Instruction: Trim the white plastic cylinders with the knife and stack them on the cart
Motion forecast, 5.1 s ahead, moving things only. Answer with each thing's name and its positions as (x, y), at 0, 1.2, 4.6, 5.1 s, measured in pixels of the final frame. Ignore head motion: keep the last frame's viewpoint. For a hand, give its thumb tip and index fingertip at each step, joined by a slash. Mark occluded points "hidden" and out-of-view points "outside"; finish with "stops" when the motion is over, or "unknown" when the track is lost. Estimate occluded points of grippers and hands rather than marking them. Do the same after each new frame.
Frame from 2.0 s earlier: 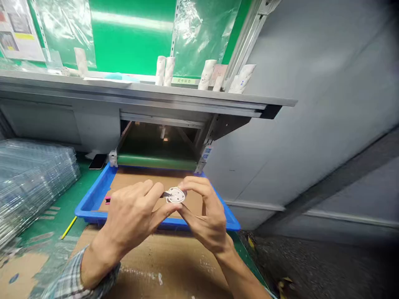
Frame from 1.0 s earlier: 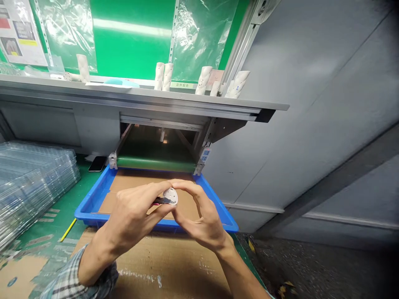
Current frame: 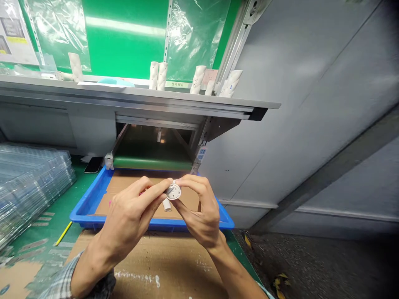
pink-handled utility knife: (163, 190) (144, 193) (136, 185) (137, 189)
white plastic cylinder: (159, 136) (159, 136) (157, 136) (163, 184)
left hand: (161, 195)/(171, 180) (161, 195)/(169, 178) (132, 180)/(138, 179) (156, 187)/(155, 175)
right hand: (171, 191)/(176, 183) (174, 190)/(177, 184) (152, 138)/(154, 135) (156, 192)/(159, 177)

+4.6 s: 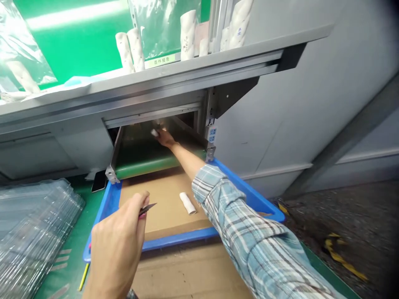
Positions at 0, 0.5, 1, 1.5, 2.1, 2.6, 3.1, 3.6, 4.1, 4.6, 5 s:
pink-handled utility knife: (143, 210) (145, 222) (152, 240) (152, 245) (147, 244) (146, 245) (149, 239) (164, 231) (170, 229) (175, 239) (170, 233)
white plastic cylinder: (155, 133) (177, 207) (195, 220) (195, 226) (193, 223) (193, 223) (189, 223) (189, 224) (188, 241) (190, 244) (189, 244)
left hand: (137, 205)/(144, 200) (170, 214)/(164, 193) (182, 226)/(180, 205) (183, 230)/(184, 209) (184, 233)/(178, 203) (180, 231)/(180, 206) (178, 225)/(175, 208) (187, 241)/(167, 232) (196, 242)/(164, 237) (199, 246)/(165, 240) (196, 244)/(163, 243)
right hand: (151, 137)/(152, 133) (173, 222)/(170, 196) (202, 250)/(191, 209) (199, 244)/(191, 212) (202, 239)/(187, 205) (207, 241)/(185, 206) (189, 237)/(180, 208) (190, 229)/(175, 216) (193, 239)/(170, 227) (196, 237)/(168, 225) (197, 243)/(173, 226)

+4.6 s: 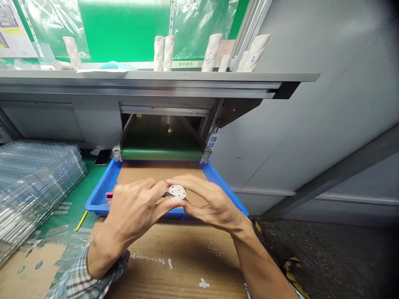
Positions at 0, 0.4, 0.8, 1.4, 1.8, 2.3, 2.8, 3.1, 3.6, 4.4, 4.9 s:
pink-handled utility knife: (166, 194) (164, 190) (166, 190) (169, 189) (172, 193) (168, 194) (159, 182) (162, 186) (171, 180) (171, 182) (156, 199)
white plastic cylinder: (177, 193) (177, 191) (177, 188) (180, 189) (182, 191) (180, 188) (179, 179) (176, 185) (184, 182) (181, 182) (178, 192)
left hand: (182, 198)/(158, 197) (180, 195)/(157, 197) (181, 195)/(158, 197) (184, 194)/(161, 198) (187, 196)/(165, 202) (183, 194)/(164, 199) (165, 181)/(167, 179) (172, 186)/(170, 185) (167, 186)/(177, 172) (164, 187)/(178, 173) (179, 196)/(182, 173)
right hand: (181, 196)/(165, 182) (180, 198)/(168, 183) (179, 196)/(175, 179) (180, 189)/(185, 181) (184, 195)/(190, 186) (178, 189)/(185, 178) (176, 187)/(182, 168) (172, 192)/(177, 174) (181, 185)/(182, 173) (181, 184)/(178, 174) (176, 196)/(197, 162)

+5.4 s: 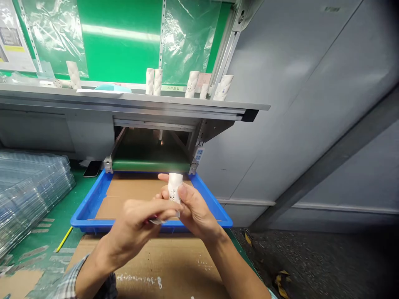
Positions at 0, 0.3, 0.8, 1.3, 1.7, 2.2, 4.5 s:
pink-handled utility knife: (153, 220) (147, 192) (153, 195) (155, 199) (151, 203) (150, 226) hidden
white plastic cylinder: (175, 191) (171, 191) (166, 197) (165, 196) (173, 189) (163, 205) hidden
white plastic cylinder: (166, 204) (166, 204) (166, 204) (166, 204) (166, 204) (166, 204) (164, 193)
left hand: (165, 207)/(176, 205) (152, 188)/(148, 192) (172, 204)/(150, 201) (168, 202)/(148, 208) (171, 206)/(162, 185) (175, 213)/(167, 197) outside/(89, 262)
right hand: (177, 184)/(160, 175) (162, 197)/(162, 180) (160, 203)/(158, 188) (160, 201)/(158, 187) (172, 186)/(169, 169) (166, 181)/(158, 191) (164, 197)/(159, 190)

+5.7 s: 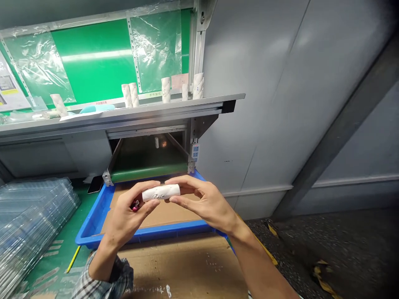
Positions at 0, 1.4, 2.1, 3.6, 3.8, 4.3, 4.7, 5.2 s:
pink-handled utility knife: (135, 205) (145, 207) (149, 204) stops
white plastic cylinder: (161, 193) (157, 196) (155, 205) (153, 203) (154, 201) (155, 202) (152, 203) (150, 200)
left hand: (158, 199)/(158, 186) (161, 200)/(155, 188) (162, 208)/(148, 209) (162, 207)/(147, 212) (160, 206)/(147, 212) (162, 206)/(149, 213) (161, 206)/(148, 217) (159, 205)/(150, 210)
right hand: (168, 200)/(164, 184) (157, 204)/(157, 191) (165, 210)/(148, 200) (162, 209)/(153, 193) (161, 205)/(154, 191) (162, 200)/(160, 193) (159, 202)/(159, 192) (156, 206)/(151, 189)

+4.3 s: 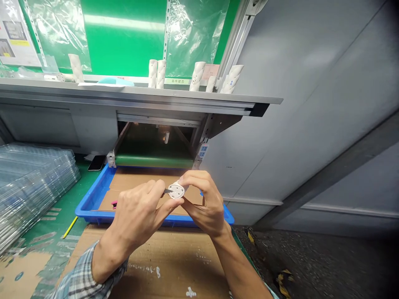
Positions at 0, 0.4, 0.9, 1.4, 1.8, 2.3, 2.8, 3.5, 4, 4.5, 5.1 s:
pink-handled utility knife: (166, 191) (165, 196) (164, 193) (162, 187) (160, 188) (163, 184) (164, 187) (154, 195) (155, 198) stops
white plastic cylinder: (176, 191) (175, 191) (172, 188) (177, 186) (176, 187) (180, 183) (177, 187) (181, 195) (185, 200) stops
left hand: (178, 196)/(159, 200) (176, 196)/(158, 204) (175, 194)/(161, 198) (165, 187)/(173, 171) (167, 190)/(171, 183) (164, 189)/(170, 177) (165, 192)/(174, 178) (170, 196)/(176, 181) (173, 199)/(179, 191) (174, 200)/(181, 194) (173, 199)/(178, 196)
right hand: (175, 190)/(178, 183) (173, 191)/(177, 181) (169, 195)/(170, 176) (175, 192)/(178, 174) (169, 195)/(170, 178) (177, 192)/(180, 176) (177, 194)/(176, 179) (186, 198)/(177, 185) (190, 201)/(180, 192) stops

